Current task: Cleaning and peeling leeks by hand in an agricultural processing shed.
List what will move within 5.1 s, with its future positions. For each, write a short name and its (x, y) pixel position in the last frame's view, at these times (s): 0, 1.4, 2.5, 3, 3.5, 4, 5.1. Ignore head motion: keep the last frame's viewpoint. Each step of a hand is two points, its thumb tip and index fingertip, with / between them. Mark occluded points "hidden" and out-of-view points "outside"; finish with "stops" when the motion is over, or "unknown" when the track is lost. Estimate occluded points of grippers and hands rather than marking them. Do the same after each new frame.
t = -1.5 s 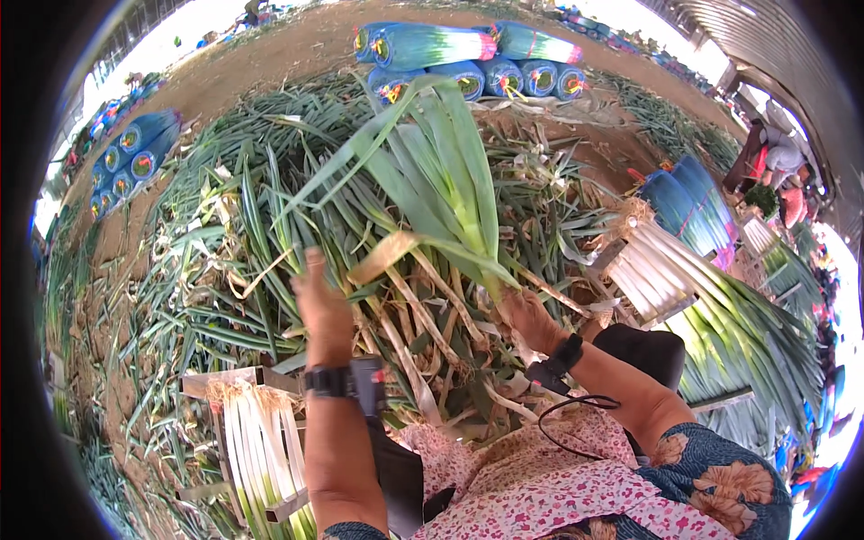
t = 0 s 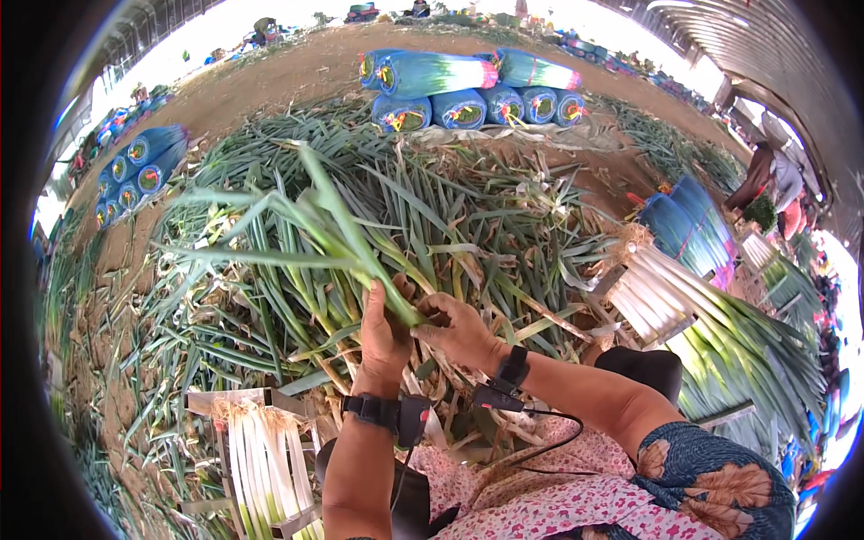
thick leek with broad green leaves: (383, 290) (384, 289) (391, 306) (350, 312) (390, 294) (391, 287) (319, 300)
left hand: (371, 284)/(389, 279) (352, 276)/(377, 270) (388, 280)/(369, 270) (332, 272)/(318, 268) (371, 274)/(375, 263) (395, 275)/(369, 259) (314, 293)/(305, 278)
right hand: (416, 332)/(422, 310) (432, 352)/(439, 342) (447, 354)/(442, 346) (556, 419)/(555, 406) (433, 356)/(442, 337) (444, 345)/(449, 338) (476, 403)/(456, 390)

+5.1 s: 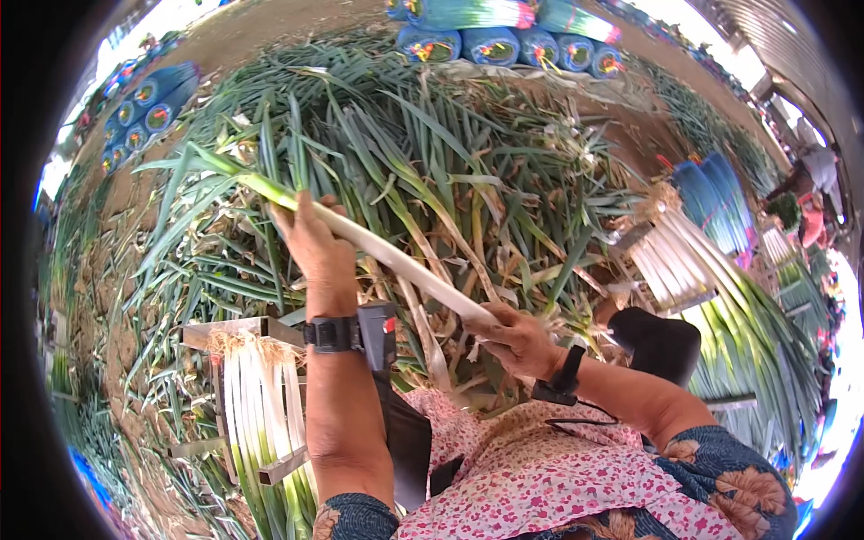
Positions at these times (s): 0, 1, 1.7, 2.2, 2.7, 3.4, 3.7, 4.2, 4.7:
thick leek with broad green leaves: (324, 216) (295, 302) hidden hidden hidden hidden hidden hidden hidden
leek with curved white stalk: (437, 208) (437, 208) (437, 208) (437, 208) (441, 209) (461, 212) (483, 265) (478, 251) (398, 247)
left hand: (318, 210)/(310, 193) (208, 305)/(214, 278) (241, 518)/(242, 496) (304, 293)/(309, 284) (317, 219)/(314, 215) (386, 215)/(391, 215) (449, 232)/(466, 238) (449, 206)/(459, 194) (367, 192)/(368, 187)
right hand: (486, 343)/(467, 326) (533, 287)/(533, 279) (522, 324)/(522, 318) (511, 344)/(509, 334) (502, 300)/(507, 290) (506, 294)/(498, 288) (565, 392)/(548, 369) (511, 315)/(506, 276) (492, 316)/(491, 307)

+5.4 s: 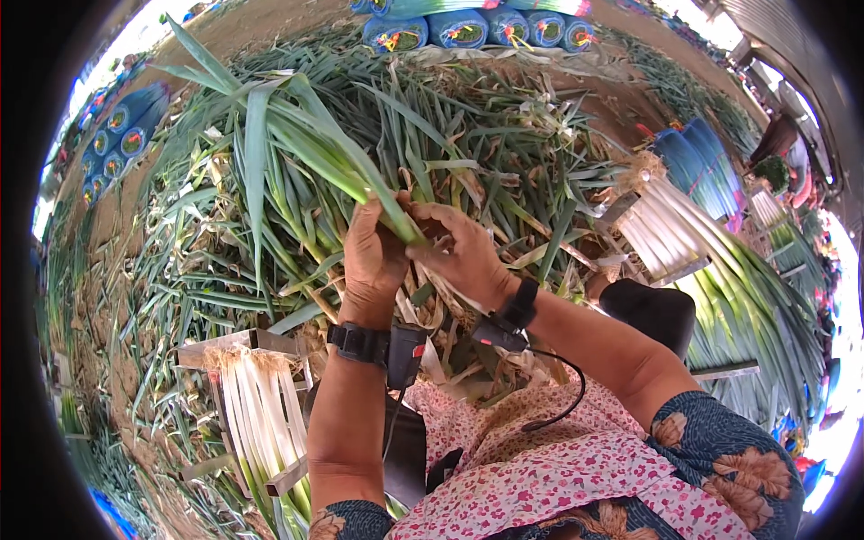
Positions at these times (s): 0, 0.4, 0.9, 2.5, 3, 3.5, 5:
leek with curved white stalk: (402, 229) (396, 230) (335, 244) (358, 219) (292, 233) (274, 248) hidden
left hand: (370, 198)/(384, 185) (383, 195)/(375, 194) (299, 193)/(306, 210) (335, 190)/(351, 179) (230, 202)/(245, 190) (222, 223)/(239, 211) (434, 245)/(431, 242)
right hand: (415, 253)/(421, 216) (459, 211)/(454, 206) (553, 288)/(540, 290) (448, 307)/(451, 297) (553, 381)/(557, 373) (539, 357)/(529, 358) (713, 497)/(715, 496)

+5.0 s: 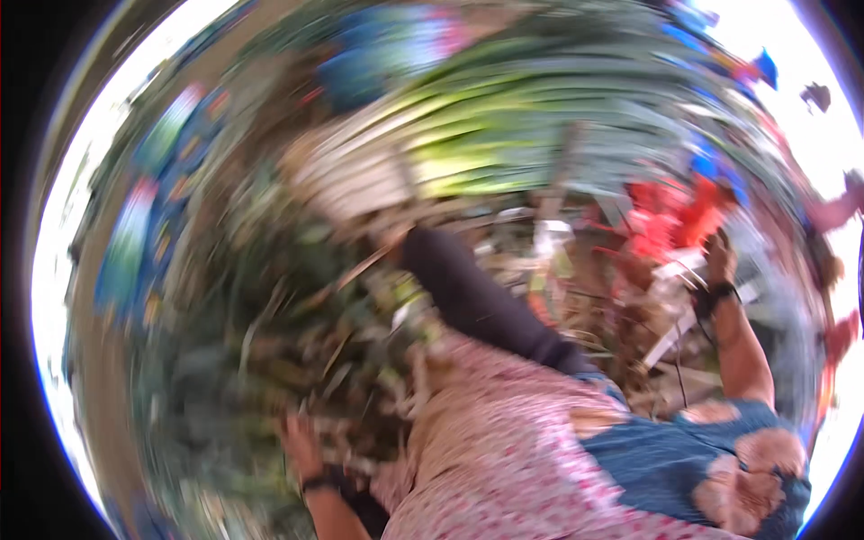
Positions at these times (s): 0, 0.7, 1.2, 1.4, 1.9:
leek with straight pale stalk: hidden (279, 412) (254, 428) (274, 434) (255, 466)
left hand: (296, 405)/(297, 400) (245, 477)/(247, 473) (250, 456)/(256, 445) (241, 441)/(246, 428) (233, 460)/(235, 455)
right hand: (727, 238)/(728, 231) (339, 415)/(342, 404) (335, 437)/(344, 437) (379, 435)/(375, 427) (264, 419)/(261, 415)

